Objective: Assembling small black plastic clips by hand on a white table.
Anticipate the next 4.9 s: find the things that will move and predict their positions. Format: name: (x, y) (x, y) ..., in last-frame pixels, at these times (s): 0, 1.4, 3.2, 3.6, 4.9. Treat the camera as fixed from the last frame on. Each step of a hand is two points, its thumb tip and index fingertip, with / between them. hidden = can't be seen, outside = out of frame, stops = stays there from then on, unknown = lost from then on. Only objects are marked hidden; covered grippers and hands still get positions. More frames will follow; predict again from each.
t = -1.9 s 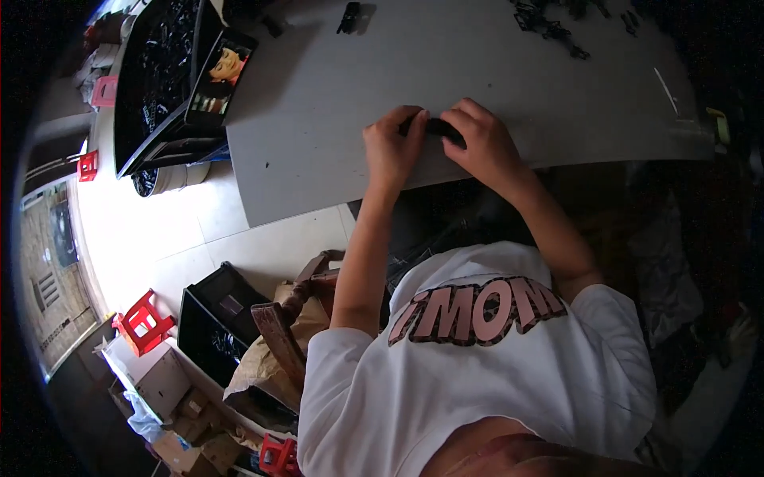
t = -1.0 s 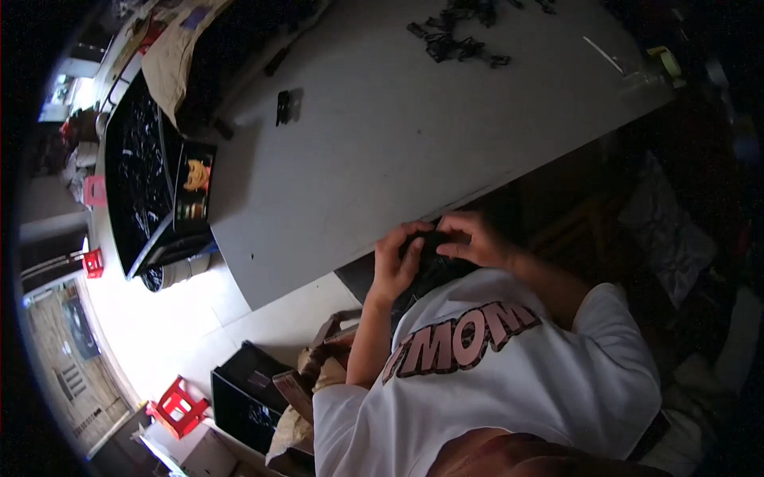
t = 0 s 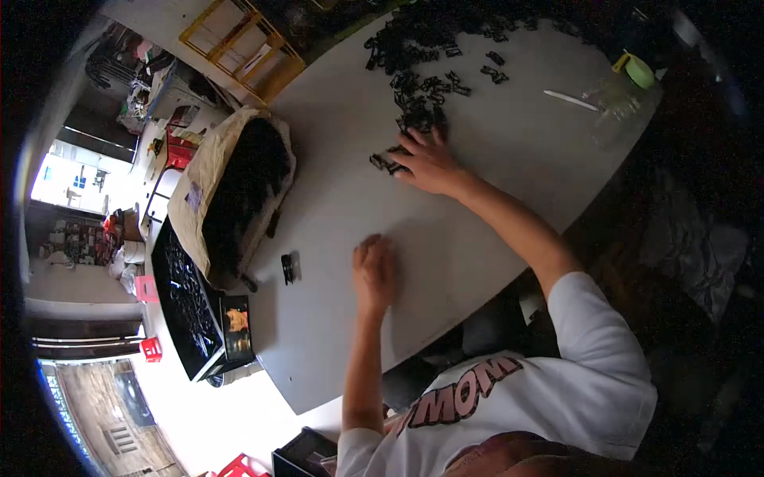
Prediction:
bunch of small black clip frames: (400, 48) (406, 47) (362, 204) (364, 236) (366, 220)
left hand: (388, 256)/(389, 242) (389, 220)/(373, 191) (340, 210)/(318, 199) (393, 290)/(367, 267) (360, 249)/(327, 233)
right hand: (398, 176)/(392, 153) (398, 22)/(407, 13) (343, 193)/(336, 187) (381, 129)/(375, 112) (430, 281)/(419, 248)

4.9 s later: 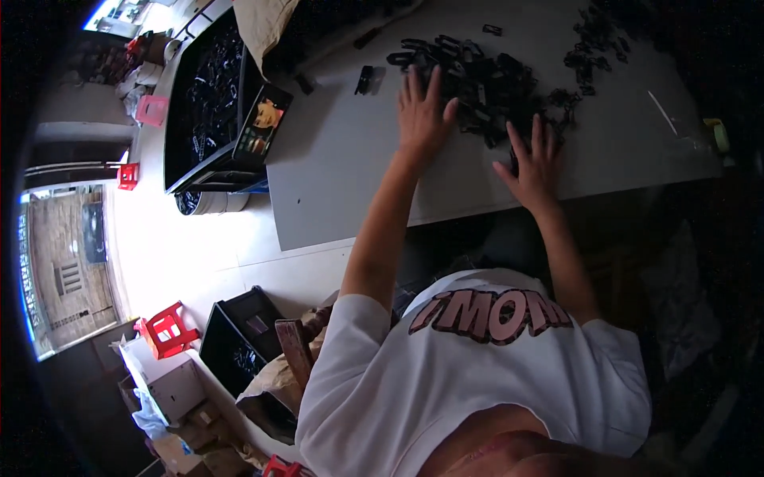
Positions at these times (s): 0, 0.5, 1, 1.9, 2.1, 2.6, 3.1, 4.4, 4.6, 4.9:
bunch of long black clip pieces: hidden hidden (318, 46) (359, 59) (363, 105) (363, 136) (353, 142) stops
small black clip frame: hidden hidden hidden hidden hidden hidden (518, 157) (498, 178) (484, 184) (474, 194)
left hand: (447, 100)/(424, 69) (348, 53)/(332, 39) (314, 45)/(301, 49) (383, 63)/(366, 41) (385, 87)/(373, 61) (393, 129)/(372, 88) (443, 183)/(451, 166) (461, 201)/(461, 181) (416, 181)/(420, 160) (387, 164)/(400, 146)
right hand: (498, 162)/(510, 124) (506, 161)/(512, 127) (505, 171)/(515, 148) (503, 162)/(511, 137) (498, 157)/(505, 132) (527, 151)/(530, 141) (515, 163)/(515, 158) (500, 186)/(501, 168) (488, 191)/(485, 173) (476, 200)/(465, 184)

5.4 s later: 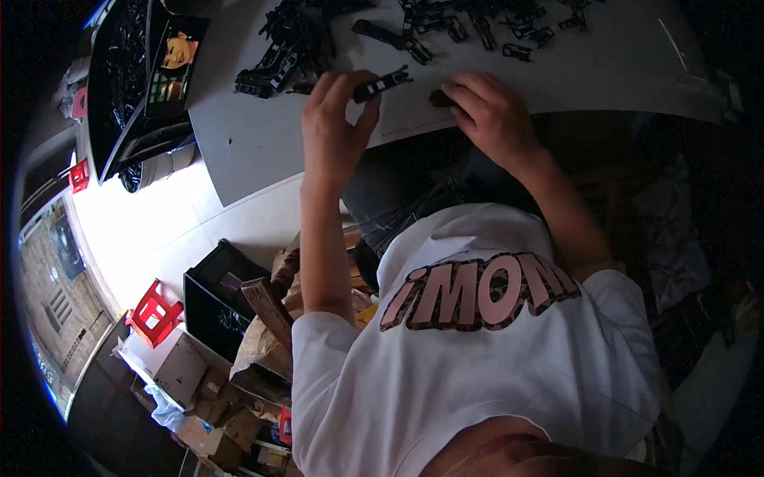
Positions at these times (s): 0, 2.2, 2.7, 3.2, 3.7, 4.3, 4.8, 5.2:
long black clip piece: (378, 33) (386, 37) (408, 100) (411, 99) (410, 99) (412, 100) (418, 101) (411, 102)
small black clip frame: hidden hidden hidden (494, 0) (462, 65) (454, 73) (439, 71) (451, 73)
left hand: (373, 100)/(374, 79) (366, 40)/(365, 28) (404, 111)/(398, 89) stops
right hand: (460, 107)/(448, 86) (448, 69)/(447, 58) outside/(502, 2) outside (467, 81)/(464, 55) (459, 86)/(454, 63) (450, 87)/(442, 64) (452, 84)/(448, 60)

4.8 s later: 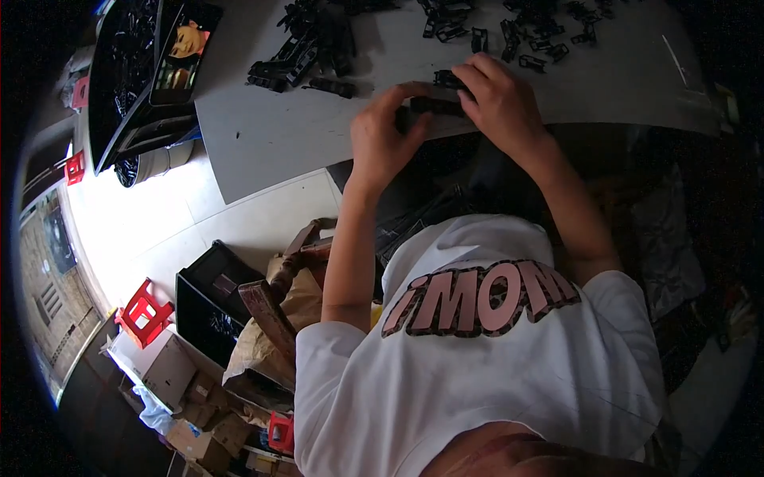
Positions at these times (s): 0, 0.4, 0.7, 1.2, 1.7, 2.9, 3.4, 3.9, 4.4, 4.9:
long black clip piece: (434, 106) (428, 106) (423, 106) (435, 115) (426, 129) hidden hidden hidden hidden hidden
long black clip piece: (331, 87) (331, 87) (331, 87) (331, 87) (331, 87) (321, 112) (365, 108) (414, 107) stops
small black clip frame: (449, 81) (455, 83) (446, 105) (462, 116) (454, 131) hidden hidden hidden hidden hidden
small black clip frame: (455, 78) (466, 81) (458, 103) (474, 116) (466, 133) hidden hidden hidden hidden hidden
small black clip frame: hidden hidden hidden hidden hidden (482, 76) (482, 76) (482, 76) (475, 77) (447, 104)
small black clip frame: hidden hidden hidden hidden hidden hidden (522, 42) (520, 86) (481, 76) (457, 102)
left hand: (423, 117)/(418, 92) (421, 118)/(417, 92) (422, 116)/(419, 92) (437, 120)/(430, 96) (420, 129)/(424, 108) (323, 127)/(315, 124) (455, 104)/(450, 87) (418, 87)/(416, 74) (413, 110)/(412, 100) (417, 118)/(419, 97)
right hand: (464, 94)/(458, 71) (467, 91)/(464, 67) (460, 112)/(452, 89) (453, 124)/(459, 102) (440, 149)/(449, 133) (473, 12)/outside (532, 30)/(519, 22) (523, 81)/(534, 64) (477, 85)/(475, 61) (452, 109)/(440, 85)

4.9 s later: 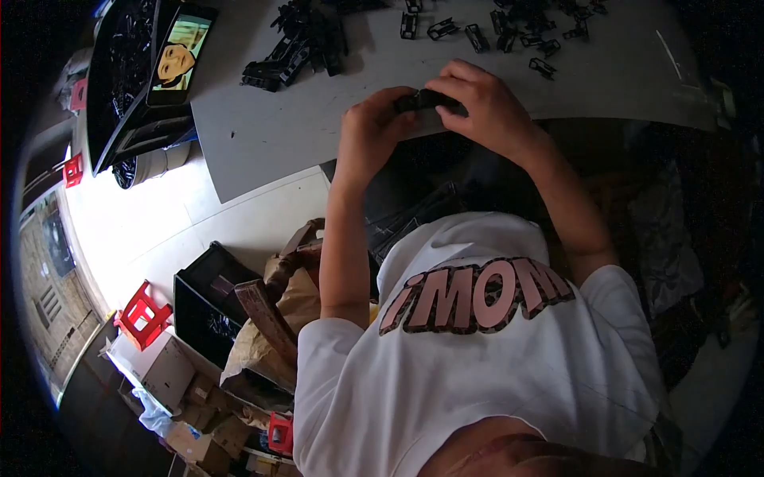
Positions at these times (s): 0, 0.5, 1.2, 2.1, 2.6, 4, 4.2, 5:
long black clip piece: hidden hidden (321, 70) (334, 84) (385, 90) (395, 97) (400, 98) (347, 104)
small black clip frame: hidden hidden (467, 49) (457, 87) (457, 87) (423, 96) (419, 97) hidden
small black clip frame: hidden hidden hidden outside (488, 21) (438, 98) hidden hidden
left hand: (410, 116)/(411, 95) (420, 109)/(413, 88) (335, 73)/(319, 63) (314, 81)/(314, 81) (368, 81)/(368, 81) (395, 88)/(390, 82) (406, 95)/(400, 82) (352, 88)/(347, 73)
right hand: (444, 107)/(432, 82) (440, 118)/(437, 95) (468, 58)/(462, 45) outside (479, 27)/(493, 17) (433, 103)/(435, 81) (423, 110)/(420, 87) (451, 32)/(445, 20)

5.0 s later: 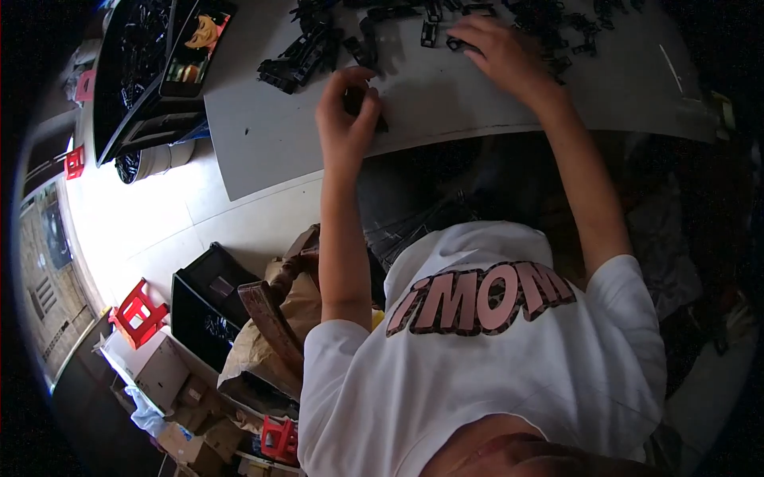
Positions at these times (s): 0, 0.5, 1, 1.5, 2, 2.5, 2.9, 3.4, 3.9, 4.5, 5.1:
long black clip piece: (358, 52) (364, 59) (403, 97) (411, 95) (413, 99) (413, 104) (409, 102) (431, 106) (445, 108) (442, 120) (383, 105)
small black clip frame: (461, 42) (458, 77) (461, 78) (461, 78) (461, 80) (450, 90) (444, 91) (460, 92) (475, 101) hidden hidden
small black clip frame: hidden hidden (472, 18) (463, 30) (469, 63) (458, 88) (455, 90) (469, 92) (484, 101) hidden hidden
left hand: (370, 91)/(366, 77) (349, 64)/(353, 48) (392, 109)/(392, 88) (402, 108)/(397, 87) (402, 112)/(398, 90) (407, 114)/(404, 91) (411, 107)/(403, 91) (426, 121)/(424, 97) (428, 102)/(420, 113) (456, 122)/(432, 121) (367, 98)/(382, 100)
right hand: (466, 43)/(460, 30) (464, 67)/(462, 53) (473, 19)/(469, 10) (464, 24)/(472, 20) (469, 71)/(467, 51) (454, 96)/(451, 76) (449, 100)/(445, 78) (460, 98)/(458, 77) (476, 110)/(475, 86) (467, 134)/(458, 107) (441, 47)/(429, 36)

